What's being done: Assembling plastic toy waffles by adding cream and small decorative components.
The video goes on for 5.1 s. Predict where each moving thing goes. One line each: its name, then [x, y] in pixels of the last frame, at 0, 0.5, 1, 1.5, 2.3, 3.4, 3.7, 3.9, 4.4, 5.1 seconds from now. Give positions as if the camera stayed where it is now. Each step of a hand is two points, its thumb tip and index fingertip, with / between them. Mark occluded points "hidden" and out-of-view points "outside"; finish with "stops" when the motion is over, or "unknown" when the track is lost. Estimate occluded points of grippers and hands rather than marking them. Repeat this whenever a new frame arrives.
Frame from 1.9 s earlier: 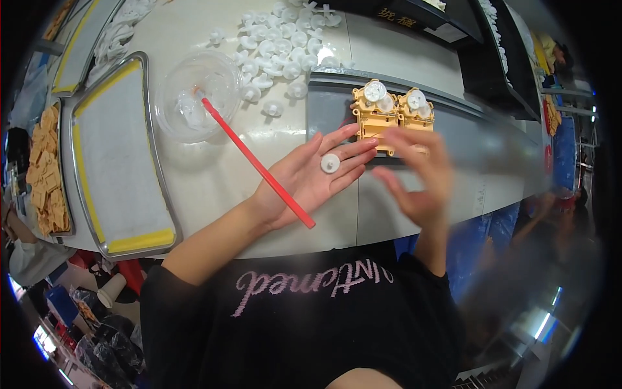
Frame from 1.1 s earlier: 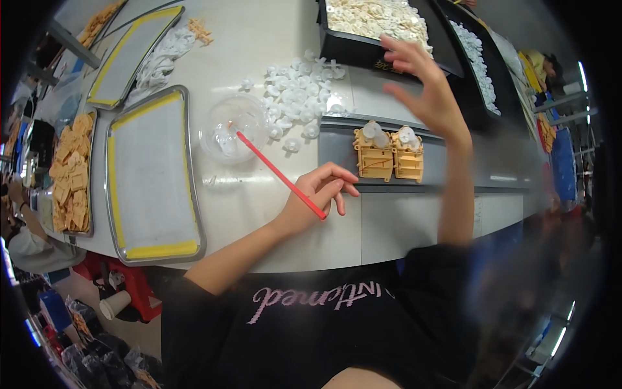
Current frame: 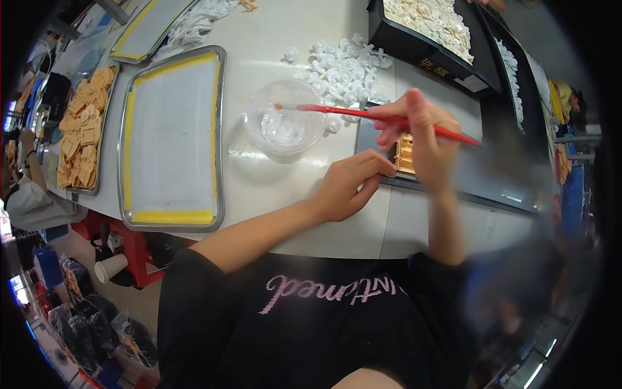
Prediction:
red paintbrush: [379, 117] [458, 178] [457, 202] [437, 205] [460, 215] [469, 210] [467, 212] [466, 217] [457, 214] [459, 221]
left hand: [373, 176]/[384, 173] [370, 202]/[396, 192] unknown
right hand: [409, 94]/[378, 111] [501, 203]/[483, 194] [486, 222]/[467, 211] [433, 231]/[444, 218] [459, 232]/[464, 224] [492, 230]/[475, 221] [489, 224]/[472, 218] [486, 229]/[469, 222] [455, 226]/[460, 223] [457, 232]/[459, 226]

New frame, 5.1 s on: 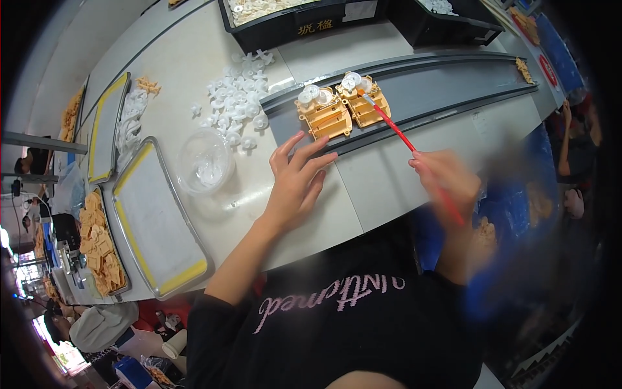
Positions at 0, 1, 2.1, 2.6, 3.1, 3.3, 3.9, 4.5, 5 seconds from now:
red paintbrush: [414, 151] [214, 198] [211, 181] stops
orange gearbox housing with gears: [324, 114] [324, 114] [302, 106] [306, 108] [313, 127] [351, 192] [362, 239] [384, 244] [389, 247]
orange gearbox cover: hidden hidden [464, 206] [479, 210] [498, 214] [461, 207] [380, 227] [389, 247] [390, 249]
left hand: [316, 177]/[333, 159] [310, 165]/[303, 140] [292, 101]/[285, 106] [293, 104]/[285, 101] [296, 137]/[290, 119] [335, 198]/[326, 170] [354, 241]/[357, 200] [384, 258]/[370, 214] [384, 260]/[376, 224]
right hand: [421, 164]/[419, 156] [215, 188]/[211, 184] [451, 226]/[458, 219] [466, 221]/[468, 221] [502, 222]/[498, 209] [475, 224]/[470, 206] [410, 230]/[411, 210] [400, 241]/[402, 218] [397, 249]/[400, 229]

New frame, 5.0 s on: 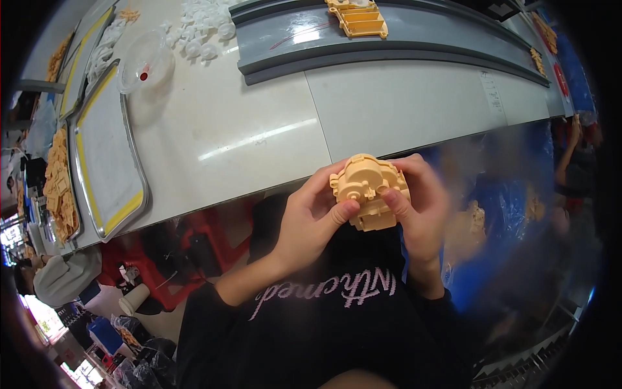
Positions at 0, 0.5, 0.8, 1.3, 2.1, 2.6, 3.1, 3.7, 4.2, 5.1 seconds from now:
orange gearbox housing with gears: [368, 190] [374, 199] [367, 196] [360, 194] [345, 224] [336, 225] [322, 197] [115, 177] [97, 169] [97, 169]
orange gearbox housing with gears: [358, 17] [358, 17] [358, 17] [358, 17] [358, 17] [358, 17] [358, 17] [358, 17] [354, 14] [374, 172]
orange gearbox cover: [369, 194] [374, 205] [366, 203] [355, 207] [341, 242] [332, 242] [318, 210] [113, 170] [98, 166] [98, 166]
left hand: [360, 207]/[354, 159] [364, 222]/[359, 169] [356, 221]/[346, 180] [343, 225]/[325, 182] [346, 246]/[317, 219] [339, 244]/[302, 219] [309, 225]/[272, 187] [118, 182]/[92, 172] [105, 178]/[96, 167] [354, 155]/[374, 137]
right hand: [380, 194]/[386, 167] [377, 203]/[387, 178] [373, 207]/[384, 179] [361, 219]/[379, 186] [359, 236]/[378, 221] [352, 240]/[368, 222] [353, 220]/[360, 182] [318, 183]/[304, 175] [375, 26]/[373, 23] [477, 197]/[476, 189]

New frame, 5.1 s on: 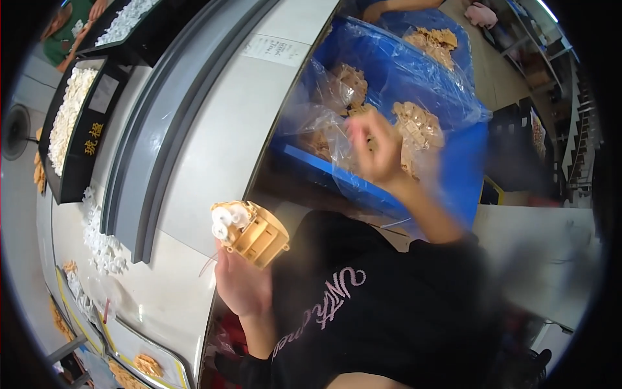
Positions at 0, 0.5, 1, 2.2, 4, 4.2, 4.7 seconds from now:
orange gearbox housing with gears: [251, 233] [283, 229] [292, 233] [281, 239] [228, 256] [198, 323] [159, 363]
orange gearbox cover: hidden [370, 124] [318, 217] [287, 239] [234, 251] [195, 319] [158, 364]
left hand: [217, 250]/[226, 215] [263, 253]/[258, 212] [271, 243]/[275, 205] [284, 253]/[262, 228] [252, 289]/[213, 279] [211, 343]/[185, 333] [162, 364]/[161, 374]
right hand: [358, 132]/[349, 129] [379, 130]/[372, 126] [347, 214]/[349, 212] [293, 235]/[281, 212] [252, 254]/[235, 239] [246, 273]/[230, 248] [254, 195]/[241, 185]

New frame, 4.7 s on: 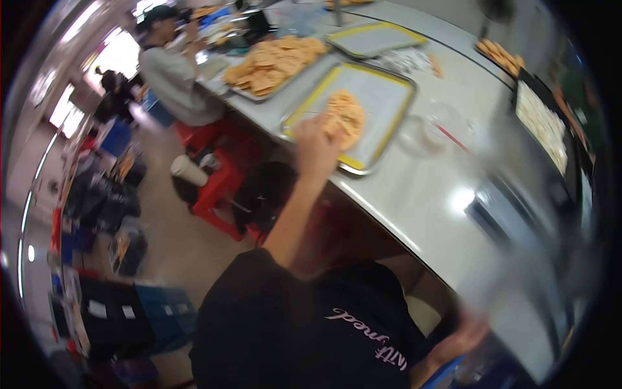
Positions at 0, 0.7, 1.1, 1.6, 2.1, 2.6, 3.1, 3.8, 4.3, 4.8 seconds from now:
orange gearbox housing with red wire: hidden hidden hidden hidden [567, 315] [559, 286] [520, 224] [505, 209] stops
white plastic gear: hidden hidden hidden hidden hidden hidden hidden hidden [493, 158] [520, 175]
left hand: [341, 130]/[324, 116] [392, 201]/[388, 176] [412, 214]/[415, 199] [394, 235]/[388, 206] [407, 232]/[415, 228] [413, 226]/[421, 223] [414, 232]/[423, 230] [414, 239]/[425, 236] stops
right hand: [477, 317]/[482, 307] [514, 355]/[518, 350] unknown

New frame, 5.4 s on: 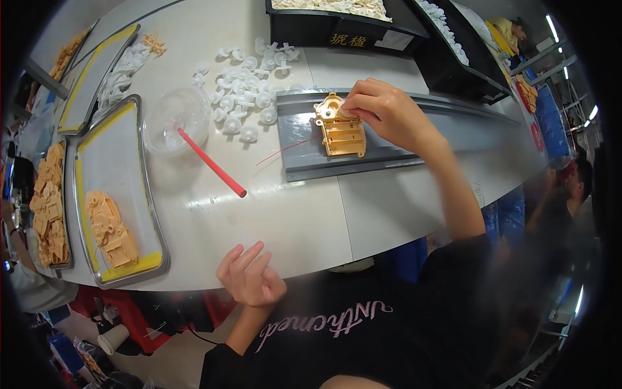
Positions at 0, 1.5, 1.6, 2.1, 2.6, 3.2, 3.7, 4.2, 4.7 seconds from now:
white plastic gear: hidden hidden hidden [335, 84] [331, 96] [334, 98] [333, 98] [331, 97] [327, 101]
right hand: [357, 110]/[352, 108] [439, 50]/[437, 47] [441, 47]/[439, 44] [350, 94]/[339, 83] [339, 103]/[336, 98] [343, 109]/[343, 107] [340, 106]/[343, 108] [339, 98]/[336, 96] [339, 109]/[331, 106]

